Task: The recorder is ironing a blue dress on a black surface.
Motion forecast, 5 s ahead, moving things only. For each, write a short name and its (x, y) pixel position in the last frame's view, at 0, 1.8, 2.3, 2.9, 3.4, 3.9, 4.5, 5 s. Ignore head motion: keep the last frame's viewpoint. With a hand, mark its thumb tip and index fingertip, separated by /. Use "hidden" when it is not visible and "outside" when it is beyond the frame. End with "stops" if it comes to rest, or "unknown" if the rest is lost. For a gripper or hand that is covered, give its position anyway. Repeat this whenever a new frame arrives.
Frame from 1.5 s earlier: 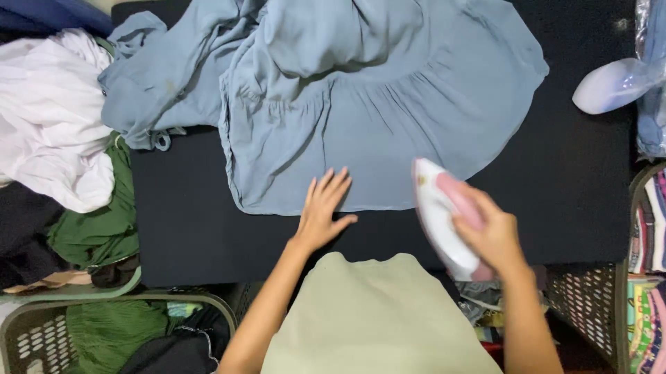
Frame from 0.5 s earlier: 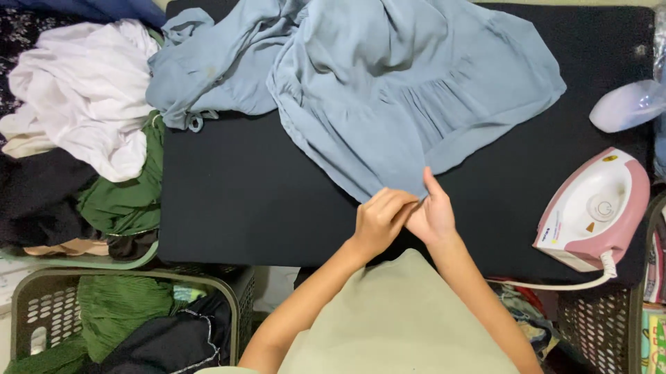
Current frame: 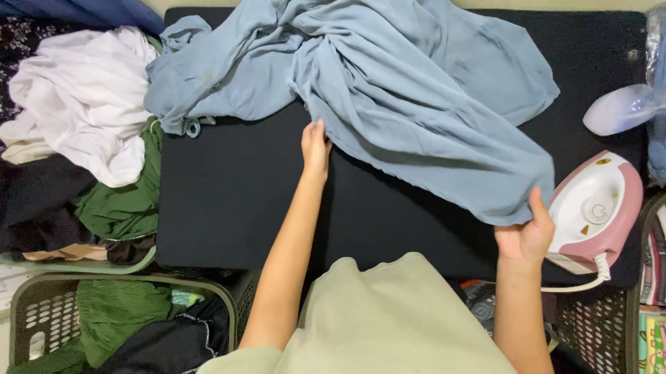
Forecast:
blue dress: (364, 93) outside (358, 95) (379, 95) (377, 97) (371, 80) (367, 84) (367, 84)
pink and white iron: (593, 211) (593, 211) (593, 211) (593, 211) (593, 211) (593, 211) (593, 211) (581, 204)
left hand: (318, 120)/(324, 118) outside (244, 184)/(251, 184) (249, 176)/(284, 141) (316, 174)/(304, 170) (345, 113)/(319, 96) (361, 196)/(358, 168) (364, 210)/(363, 189)
right hand: (538, 188)/(529, 169) outside (495, 148)/(510, 140) (529, 161)/(530, 154) (494, 173)/(517, 160) (410, 103)/(420, 81) (485, 171)/(496, 158) (578, 207)/(621, 189)

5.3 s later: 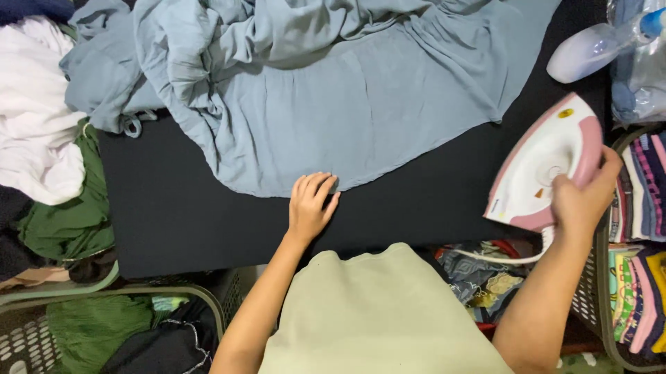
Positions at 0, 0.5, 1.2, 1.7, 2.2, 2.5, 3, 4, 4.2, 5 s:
blue dress: (302, 81) (302, 81) (300, 89) (297, 95) (294, 96) (300, 93) (291, 96) (291, 96) (291, 96) (315, 88)
pink and white iron: (547, 166) (465, 134) (457, 129) (447, 149) (426, 155) (441, 153) (467, 150) (434, 167) (422, 168) (377, 189)
left hand: (338, 194)/(334, 177) (312, 184)/(268, 180) (265, 186)/(263, 199) (271, 190)/(262, 196) (266, 193)/(254, 192) (269, 192)/(255, 191) (338, 205)/(343, 193) (335, 194)/(336, 189) (324, 200)/(326, 195) (225, 182)/(223, 195)
right hand: (565, 176)/(600, 147) (466, 122)/(484, 108) (457, 99)/(471, 103) (428, 129)/(447, 138) (399, 149)/(419, 151) (427, 136)/(445, 141) (449, 131)/(474, 130) (404, 163)/(432, 165) (390, 164)/(418, 166) (342, 210)/(364, 197)

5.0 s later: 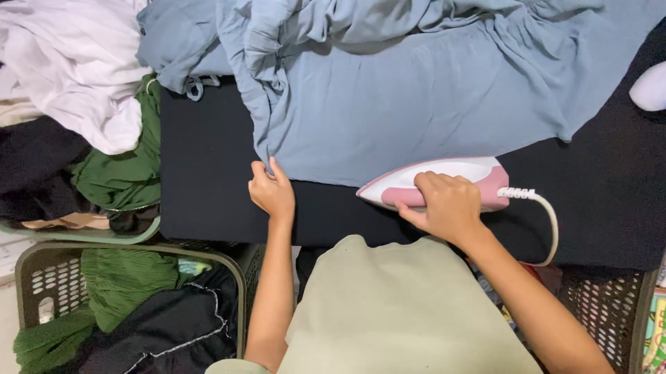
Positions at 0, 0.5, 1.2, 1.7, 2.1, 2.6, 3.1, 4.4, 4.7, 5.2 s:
blue dress: (385, 75) (376, 74) (384, 70) (379, 72) (377, 70) (378, 56) (362, 64) (369, 74) (366, 74) (373, 66)
pink and white iron: (437, 187) (387, 183) (379, 173) (504, 161) (423, 169) (459, 159) (489, 184) (461, 156) (446, 102) (450, 162)
left hand: (275, 159)/(272, 172) (264, 158)/(262, 173) (261, 157)/(260, 174) (261, 158)/(260, 174) (261, 156)/(260, 173) (259, 152)/(250, 161) (428, 62)/(434, 47) (415, 44)/(417, 22) (413, 37)/(417, 22) (395, 49)/(401, 22)
right hand: (399, 203)/(424, 192) (346, 189)/(376, 185) (332, 191)/(363, 183) (465, 156)/(500, 158) (374, 179)/(407, 175) (442, 154)/(466, 138) (494, 178)/(516, 159) (462, 149)/(483, 131) (445, 95)/(467, 75) (451, 159)/(471, 141)

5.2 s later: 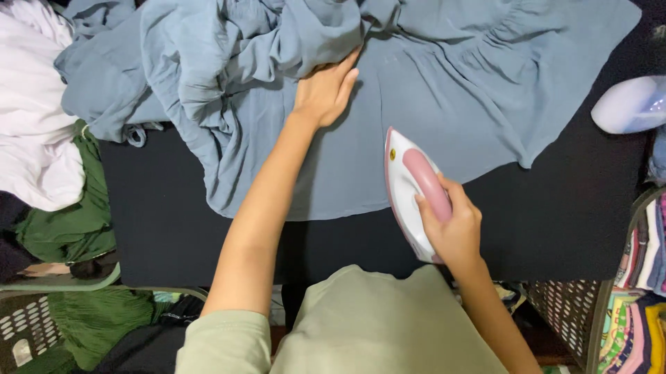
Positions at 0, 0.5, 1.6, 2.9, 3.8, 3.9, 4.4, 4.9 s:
blue dress: (333, 93) (337, 95) (347, 94) (355, 96) (375, 87) (374, 90) (400, 112) (384, 8)
pink and white iron: (418, 195) (400, 146) (388, 209) (535, 235) (647, 265) stops
left hand: (356, 75)/(360, 45) (358, 54)/(353, 47) (354, 63)/(360, 56) (351, 220)/(342, 196) (377, 216)/(362, 207) (362, 208)/(343, 199) (219, 159)/(246, 124) unknown
right hand: (418, 195)/(438, 175) (399, 137)/(417, 118) (390, 202)/(406, 183) (554, 226)/(574, 222) (469, 185)/(433, 161) (481, 191)/(445, 164) outside outside

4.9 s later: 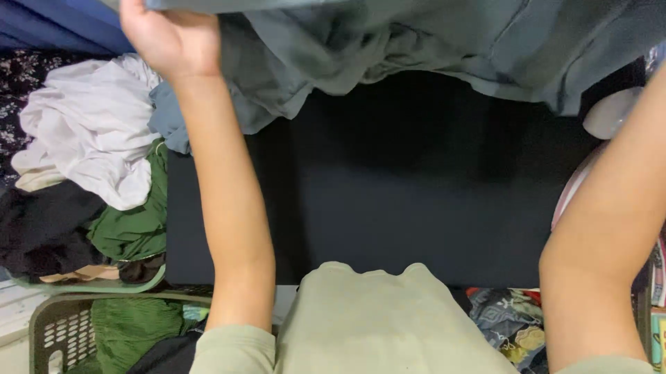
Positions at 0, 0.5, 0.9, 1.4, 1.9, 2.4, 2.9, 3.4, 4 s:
blue dress: (385, 42) (381, 103) (370, 116) (350, 118) (344, 122) (355, 127) (355, 125) (359, 125) (362, 122)
pink and white iron: (574, 187) (574, 187) (574, 187) (577, 168) (441, 167) (405, 159) (399, 174) (356, 183) (329, 184)
right hand: outside (524, 135)/(529, 128) (497, 170)/(500, 171) (602, 184)/(652, 159) (499, 196)/(492, 163) (432, 178)/(458, 169) (417, 214)/(442, 197) (362, 217)/(385, 204) (328, 215)/(355, 202)

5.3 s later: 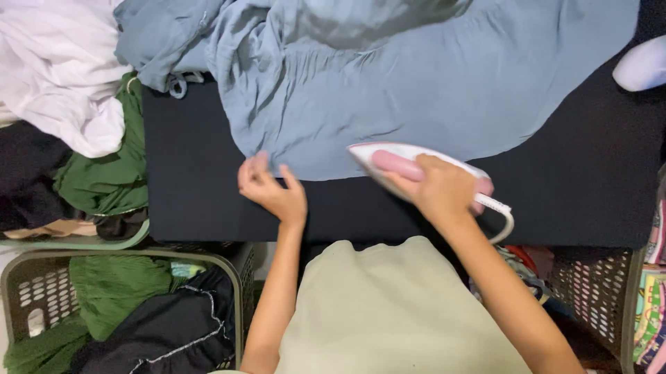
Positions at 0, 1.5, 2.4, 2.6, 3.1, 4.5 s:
blue dress: (369, 75) (354, 62) (362, 62) (369, 61) (368, 64) (380, 63)
pink and white iron: (421, 175) (445, 134) (419, 138) (422, 176) (400, 100) (372, 101)
left hand: (281, 170)/(259, 156) (419, 2)/outside (393, 20)/(399, 6) (384, 47)/(385, 26) (369, 17)/(379, 19) (337, 19)/(344, 13)
right hand: (389, 173)/(420, 173) (446, 128)/(461, 92) (418, 131)/(430, 97) (418, 174)/(429, 141) (399, 87)/(414, 55) (369, 91)/(385, 61)

